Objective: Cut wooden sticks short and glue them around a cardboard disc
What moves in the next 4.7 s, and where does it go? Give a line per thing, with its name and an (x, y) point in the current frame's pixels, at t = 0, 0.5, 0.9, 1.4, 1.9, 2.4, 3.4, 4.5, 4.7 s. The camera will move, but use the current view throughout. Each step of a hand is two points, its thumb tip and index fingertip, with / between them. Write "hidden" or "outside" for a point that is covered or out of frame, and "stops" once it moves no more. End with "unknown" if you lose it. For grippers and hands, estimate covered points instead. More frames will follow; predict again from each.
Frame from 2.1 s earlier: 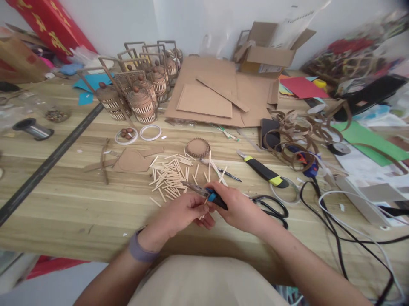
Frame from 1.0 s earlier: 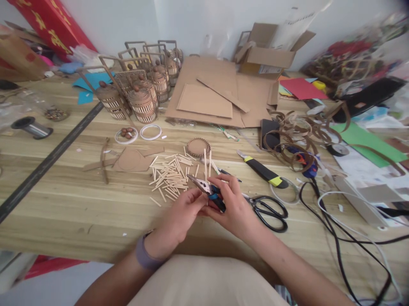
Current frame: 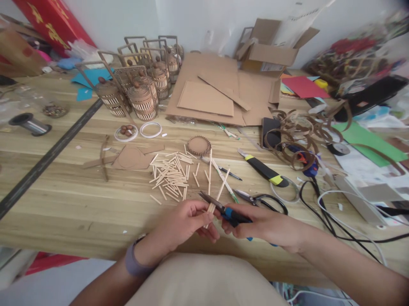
blue-handled needle-nose pliers: (227, 212) (227, 213) (225, 213) (226, 215) (221, 210) (222, 193) (222, 183) (213, 190) (218, 184)
small bundle of wooden sticks: (211, 209) (211, 210) (210, 209) (211, 211) (208, 205) (201, 197) (195, 191) (206, 203) (201, 197)
left hand: (222, 211)/(220, 222) (223, 212)/(223, 225) (221, 209)/(219, 224) (221, 211)/(219, 224) (215, 204)/(211, 219) (199, 198)/(202, 205) (199, 190)/(199, 201) (218, 204)/(210, 215) (212, 195)/(208, 203)
right hand: (236, 235)/(225, 229) (233, 231)/(224, 227) (232, 233)/(221, 226) (234, 239)/(221, 227) (226, 231)/(217, 222) (226, 195)/(215, 191) (214, 189)/(212, 190) (211, 199)/(201, 189) (210, 194)/(204, 174)

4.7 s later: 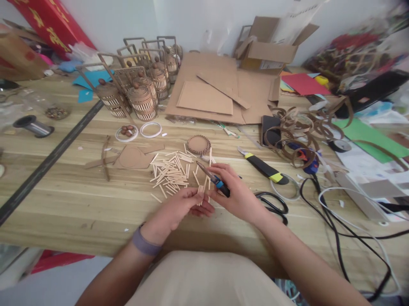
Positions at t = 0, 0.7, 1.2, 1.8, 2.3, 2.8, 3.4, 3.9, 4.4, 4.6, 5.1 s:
blue-handled needle-nose pliers: (217, 182) (209, 191) (235, 211) (236, 211) (228, 210) (227, 211) (226, 210) (227, 211) (222, 205) (237, 183) (217, 195)
small bundle of wooden sticks: (201, 195) (201, 196) (202, 200) (200, 199) (209, 207) (211, 207) (209, 206) (210, 207) (203, 198) (195, 197) (203, 201)
left hand: (211, 193)/(208, 201) (211, 191)/(210, 195) (211, 201)/(212, 205) (209, 200)/(211, 203) (220, 207)/(221, 221) (221, 208)/(219, 224) (218, 208)/(217, 220) (218, 207)/(218, 220) (204, 198)/(205, 213) (198, 199)/(201, 209) (198, 207)/(205, 205)
right hand: (209, 192)/(204, 172) (203, 204)/(203, 178) (234, 229)/(226, 222) (237, 230)/(226, 222) (231, 232)/(224, 226) (231, 231)/(224, 225) (225, 230)/(220, 224) (227, 232)/(221, 225) (218, 219)/(215, 214) (227, 192)/(224, 187) (219, 200)/(218, 198)

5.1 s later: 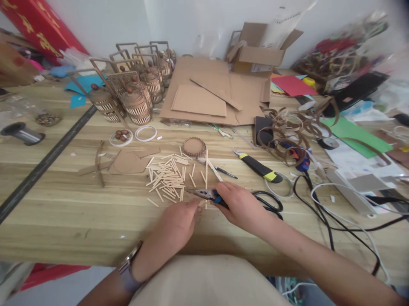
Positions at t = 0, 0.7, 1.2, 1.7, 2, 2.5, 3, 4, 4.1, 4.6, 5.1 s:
blue-handled needle-nose pliers: (213, 196) (224, 174) (213, 189) (216, 187) (217, 175) (207, 167) (215, 169) (216, 180) (214, 178) (213, 181) (212, 185)
small bundle of wooden sticks: (200, 203) (190, 193) (200, 201) (200, 202) (195, 196) (184, 184) hidden hidden hidden hidden hidden
long thin wooden stick: (206, 178) (206, 178) (206, 178) (206, 178) (206, 178) (206, 176) (202, 166) (196, 166) (201, 167) (205, 169) (205, 169)
left hand: (195, 209)/(202, 207) (195, 195)/(195, 207) (210, 199)/(209, 208) (209, 201)/(209, 209) (198, 197)/(198, 208) (184, 187)/(189, 181) (210, 194)/(214, 207) (207, 192)/(209, 204) (210, 195)/(210, 208) (210, 200)/(210, 209) (211, 198)/(209, 205)
right hand: (215, 201)/(215, 199) (215, 182)/(218, 185) (206, 200)/(208, 195) (207, 198)/(205, 193) (212, 183)/(212, 182) (207, 174)/(203, 162) (203, 172)/(206, 161) (201, 189)/(205, 175) (201, 188)/(204, 174) (200, 190)/(200, 178) (201, 191)/(199, 180)

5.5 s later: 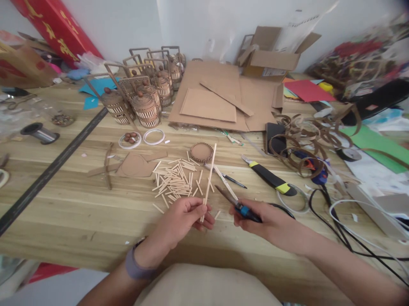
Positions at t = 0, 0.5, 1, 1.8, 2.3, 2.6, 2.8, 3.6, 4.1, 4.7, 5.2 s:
blue-handled needle-nose pliers: (242, 209) (232, 219) (227, 219) (227, 218) (227, 218) (224, 217) (223, 215) (219, 190) (237, 187) (217, 201) (210, 200)
long thin wooden stick: (209, 183) (217, 196) (220, 200) (221, 197) (219, 198) (217, 196) (213, 190) (204, 202) (199, 205) (210, 212) (205, 198)
left hand: (213, 205)/(211, 214) (220, 216)/(218, 226) (223, 220)/(223, 233) (224, 217)/(219, 231) (222, 215)/(218, 227) (219, 214)/(215, 227) (212, 210)/(211, 221) (198, 205)/(202, 212) (205, 205)/(202, 217) (217, 210)/(214, 220) (213, 199)/(212, 204)
right hand: (236, 221)/(234, 221) (239, 241)/(228, 236) (233, 237)/(227, 235) (229, 230)/(225, 234) (230, 236)/(222, 233) (222, 229)/(218, 232) (221, 227)/(217, 228) (215, 195)/(219, 192) (222, 196)/(226, 199) (217, 208)/(205, 194) (204, 210)/(200, 186)

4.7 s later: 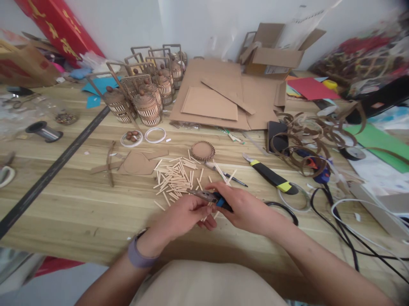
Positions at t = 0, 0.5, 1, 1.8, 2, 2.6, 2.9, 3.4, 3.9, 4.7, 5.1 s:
blue-handled needle-nose pliers: (217, 199) (211, 198) (220, 226) (244, 181) (250, 181) (221, 193) (228, 201) (231, 213) (227, 211) stops
long thin wooden stick: (210, 208) (206, 194) (164, 192) (188, 174) (192, 175) (204, 182) (202, 182) (213, 201) (213, 209) stops
left hand: (218, 207)/(215, 217) (214, 196)/(212, 202) (169, 201)/(166, 214) (194, 186)/(194, 194) (195, 187)/(198, 195) (212, 189)/(212, 197) (208, 191)/(208, 200) (218, 207)/(221, 216) (221, 208)/(222, 223) (221, 210)/(222, 227) (219, 212)/(220, 225)
right hand: (217, 206)/(205, 191) (204, 207)/(201, 184) (222, 232)/(218, 226) (235, 185)/(234, 180) (241, 182)/(239, 176) (207, 206)/(213, 183) (216, 214)/(217, 204) (234, 232)/(224, 224) (229, 230)/(220, 224) (232, 232)/(225, 228) (228, 232)/(221, 228)

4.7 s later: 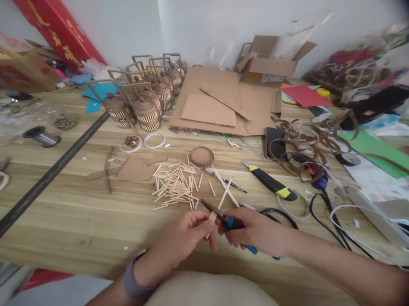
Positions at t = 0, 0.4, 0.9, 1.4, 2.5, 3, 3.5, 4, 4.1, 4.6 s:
blue-handled needle-nose pliers: (228, 221) (226, 222) (227, 223) (226, 223) (213, 197) (217, 193) (224, 202) (220, 201) (219, 203) (215, 205)
long thin wooden stick: (213, 218) (211, 218) (211, 219) (210, 220) (201, 204) (201, 206) (210, 212) (204, 210) (200, 205) (203, 208)
left hand: (220, 219)/(222, 236) (219, 220)/(219, 234) (220, 218)/(216, 236) (217, 217)/(217, 230) (191, 212)/(199, 210) (199, 209)/(200, 218) (219, 208)/(214, 220) (215, 206)/(210, 217) (211, 201)/(208, 208) (214, 203)/(214, 205)
right hand: (232, 241)/(225, 237) (228, 242)/(221, 236) (230, 243)/(223, 238) (228, 243)/(221, 237) (211, 200)/(214, 199) (214, 197)/(216, 198) (217, 208)/(207, 199) (211, 208)/(203, 192) (207, 211)/(204, 189) (207, 218)/(208, 193)

